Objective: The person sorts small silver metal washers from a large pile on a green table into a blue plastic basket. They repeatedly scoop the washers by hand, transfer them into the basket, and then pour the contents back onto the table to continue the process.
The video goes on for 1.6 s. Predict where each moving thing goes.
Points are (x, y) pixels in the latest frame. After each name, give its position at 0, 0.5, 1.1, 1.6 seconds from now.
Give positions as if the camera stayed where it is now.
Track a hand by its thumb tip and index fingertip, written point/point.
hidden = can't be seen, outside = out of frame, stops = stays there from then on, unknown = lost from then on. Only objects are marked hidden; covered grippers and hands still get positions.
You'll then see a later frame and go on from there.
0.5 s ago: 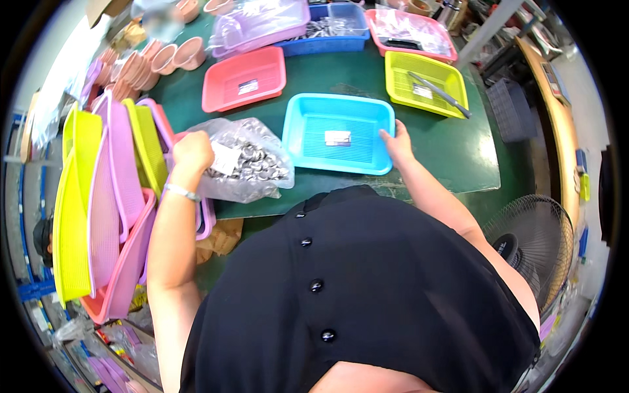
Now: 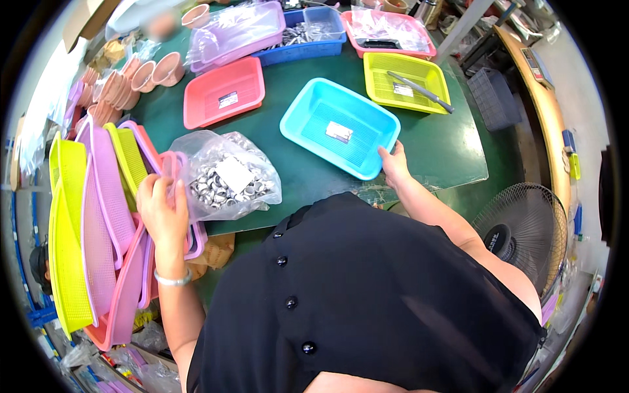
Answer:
long grey metal tool: (421, 91) (413, 86) (432, 54) (269, 123)
left hand: (177, 185)/(169, 180) (200, 221)/(172, 188) (187, 201)/(177, 196) (193, 188)/(196, 181)
right hand: (380, 149)/(393, 141) (440, 101)/(436, 90) (444, 88)/(445, 76) (273, 167)/(282, 140)

